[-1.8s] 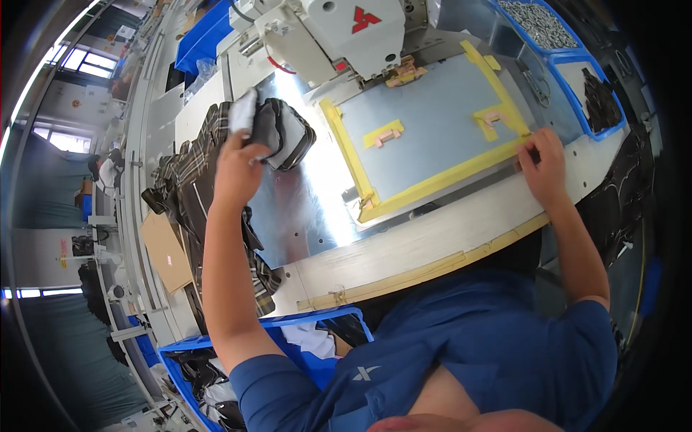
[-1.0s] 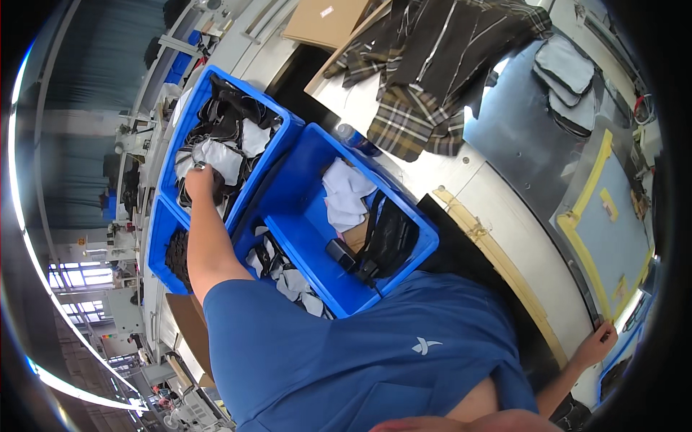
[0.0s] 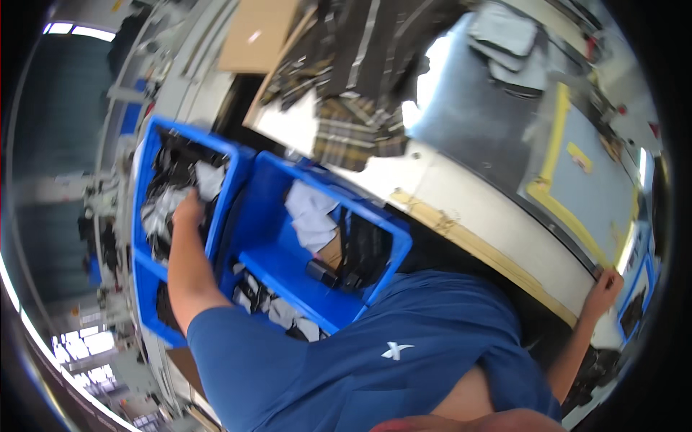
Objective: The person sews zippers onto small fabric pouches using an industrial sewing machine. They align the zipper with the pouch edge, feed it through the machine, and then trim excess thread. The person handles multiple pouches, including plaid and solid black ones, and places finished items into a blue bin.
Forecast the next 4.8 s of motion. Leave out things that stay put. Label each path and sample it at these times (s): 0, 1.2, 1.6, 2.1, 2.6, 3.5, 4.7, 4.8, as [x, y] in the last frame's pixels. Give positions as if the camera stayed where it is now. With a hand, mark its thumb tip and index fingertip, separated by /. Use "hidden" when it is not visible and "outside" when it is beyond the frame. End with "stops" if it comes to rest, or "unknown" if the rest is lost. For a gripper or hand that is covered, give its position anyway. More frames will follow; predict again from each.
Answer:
black zippered pouch: [165, 211] [497, 19] [522, 47] stops
stack of grey-lined zippered pouches: hidden hidden hidden hidden [171, 209] [162, 204] [549, 243] [555, 232]
left hand: [194, 204]/[193, 194] [486, 30]/[505, 20] [500, 72]/[512, 50] [205, 150]/[197, 150] [173, 207]/[175, 222] [141, 209]/[143, 217] [521, 250]/[531, 222] [515, 216]/[509, 172]
right hand: [609, 271]/[607, 273] [603, 267]/[604, 275] [602, 265]/[604, 273] [609, 263]/[608, 267] [612, 263]/[611, 266] [612, 264]/[609, 269] [559, 250]/[565, 238] [570, 251]/[576, 239]

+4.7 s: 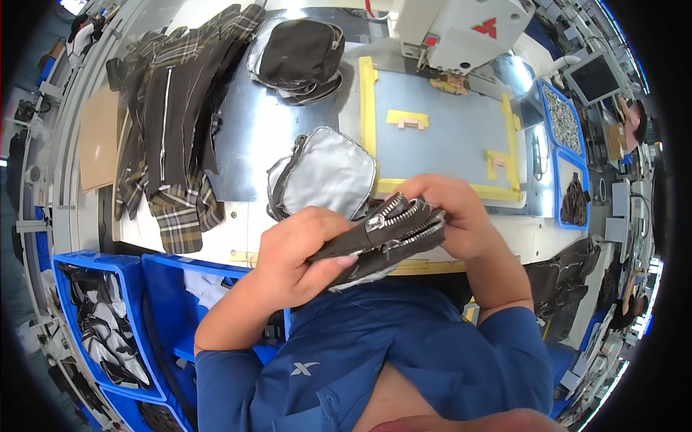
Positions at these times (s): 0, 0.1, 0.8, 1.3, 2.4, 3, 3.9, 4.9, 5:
stack of grey-lined zippered pouches: [384, 238] [386, 222] [370, 204] [397, 234] [411, 213] [377, 212] [289, 44] stops
left hand: [352, 261]/[348, 229] [321, 235]/[299, 195] [358, 250]/[314, 214] [269, 188]/[254, 184] [338, 248]/[324, 201] [331, 234]/[335, 196] [248, 85]/[218, 83] [212, 347]/[206, 361] [212, 345]/[207, 360]
right hand: [415, 229]/[410, 218] [432, 222]/[426, 210] [404, 192]/[420, 147] [429, 223]/[423, 199] [465, 206]/[450, 168] [405, 204]/[409, 190] [421, 153]/[418, 145] [454, 117]/[449, 117] [458, 117]/[452, 117]

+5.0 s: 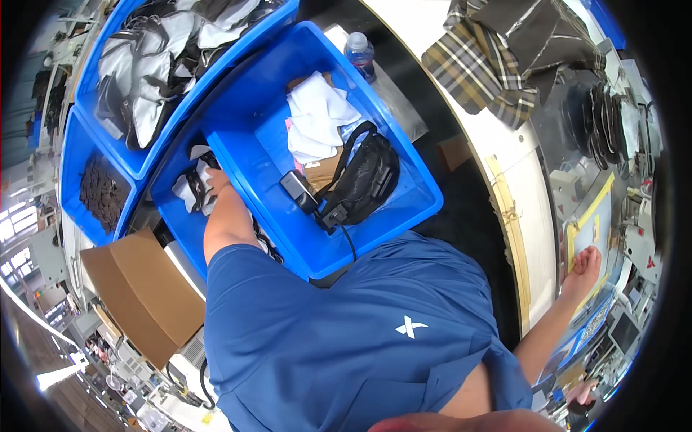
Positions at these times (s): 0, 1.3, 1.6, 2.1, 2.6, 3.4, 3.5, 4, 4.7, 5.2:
small bunch of grey-lined pouches: hidden [163, 171] [408, 51] [590, 217] [596, 219] [606, 228] [606, 228] [605, 239] [613, 258] [625, 303]
grey-lined black pouch: hidden hidden hidden hidden hidden hidden hidden hidden [620, 222] [595, 202]
left hand: [232, 161]/[208, 169] [141, 183]/[150, 152] [314, 51]/outside [562, 223]/[579, 224] [568, 191]/[589, 189] [619, 210]/[622, 195] [616, 214]/[619, 195] [567, 228]/[582, 218] [595, 253]/[619, 249] [555, 226]/[580, 201]
right hand: [593, 252]/[591, 247] [593, 261]/[587, 249] [592, 261]/[584, 248] [578, 268]/[576, 246] [574, 261]/[593, 249] [606, 254]/[617, 251] [605, 255]/[618, 246] [595, 266]/[605, 255] [602, 281]/[617, 273] [614, 305]/[621, 302]

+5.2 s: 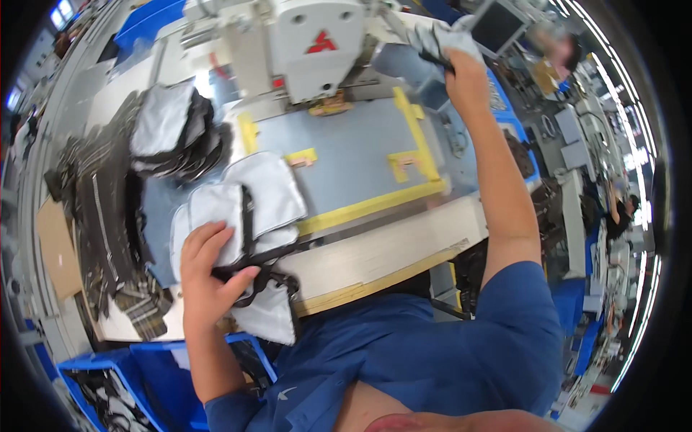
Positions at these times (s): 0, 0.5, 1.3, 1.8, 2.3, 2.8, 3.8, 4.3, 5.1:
small bunch of grey-lined pouches: [446, 45] [415, 73] [415, 73] [415, 73] [415, 73] hidden hidden hidden hidden
grey-lined black pouch: [222, 221] [207, 219] [273, 184] [455, 40] [429, 72] stops
bunch of grey-lined black pouches: [270, 192] [270, 192] [270, 192] [270, 192] [270, 192] [258, 217] [239, 231] [239, 234] [312, 182]
left hand: [253, 272]/[229, 234] [191, 250]/[187, 238] [265, 243]/[251, 208] [157, 243]/[152, 237] [218, 304]/[180, 262] [194, 298]/[194, 270] [219, 263]/[209, 255] [214, 289]/[209, 264] [243, 279]/[217, 256]
right hand: [445, 71]/[442, 56] [334, 174]/[317, 148] [316, 208]/[297, 195] [476, 67]/[474, 55] [374, 147]/[363, 119] [302, 245]/[273, 227] [266, 261]/[245, 232] [272, 243]/[253, 221] [353, 192]/[328, 142]

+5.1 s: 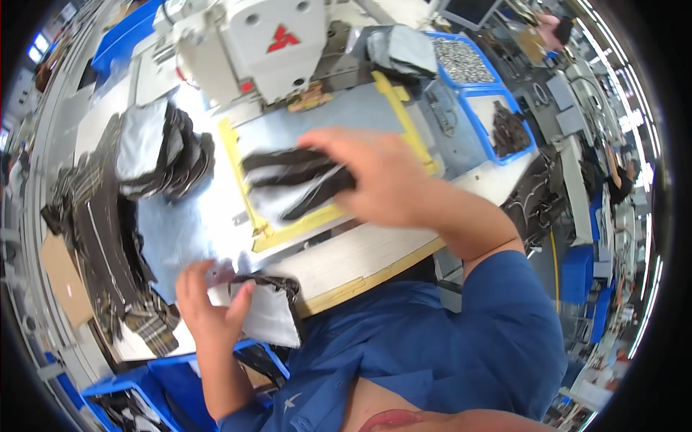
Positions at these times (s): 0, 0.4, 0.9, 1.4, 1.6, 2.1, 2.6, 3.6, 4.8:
bunch of grey-lined black pouches: [297, 181] [418, 26] [386, 44] [380, 50] [397, 43] stops
single grey-lined zippered pouch: [270, 311] [272, 304] [193, 359] hidden hidden hidden hidden hidden hidden
black and plaid zipper panel: [105, 246] [105, 246] [105, 246] [105, 246] [105, 246] [105, 246] [105, 244] [96, 249] [290, 176]
left hand: [242, 287]/[214, 268] [241, 290]/[231, 287] [171, 365]/[165, 361] outside [203, 402]/[201, 401] [111, 231]/[101, 239] [97, 248]/[86, 255] [78, 235]/[73, 234] [275, 127]/[266, 105]
right hand: [339, 188]/[305, 139] [433, 58]/[430, 32] [408, 50]/[405, 28] [404, 57]/[405, 37] [401, 80]/[396, 58] [375, 160]/[372, 144] [371, 166]/[369, 150] [370, 171]/[369, 154] [362, 291]/[341, 276]

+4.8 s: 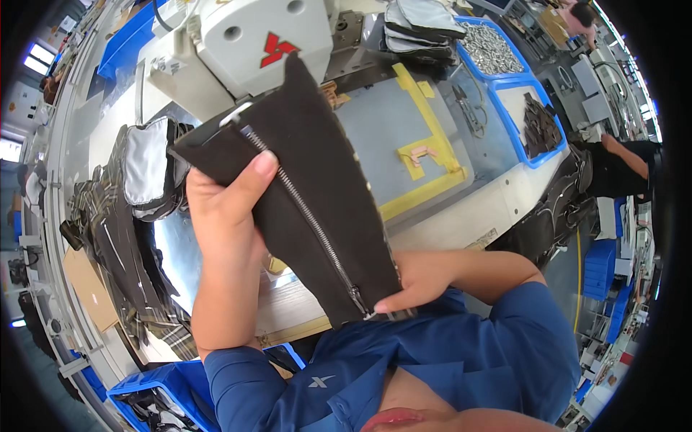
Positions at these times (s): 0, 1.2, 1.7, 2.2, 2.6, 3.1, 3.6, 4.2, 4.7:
black and plaid zipper panel: [303, 200] [347, 195] [349, 190] [351, 199] [344, 197] [333, 211] [327, 225] [330, 227] [331, 231]
left hand: [278, 157]/[267, 128] [343, 214]/[333, 193] [329, 226]/[347, 223] [326, 254]/[348, 241] [327, 238]/[339, 249] [311, 236]/[324, 236] [334, 252]/[337, 269] [326, 245]/[320, 251] [304, 279]/[288, 233]
right hand: [381, 308]/[362, 290] [341, 188]/[323, 148] [346, 199]/[329, 161] [343, 214]/[332, 181] [335, 207]/[326, 175] [371, 205]/[341, 180] [362, 218]/[360, 214] [364, 232]/[355, 216] [368, 238]/[365, 231]

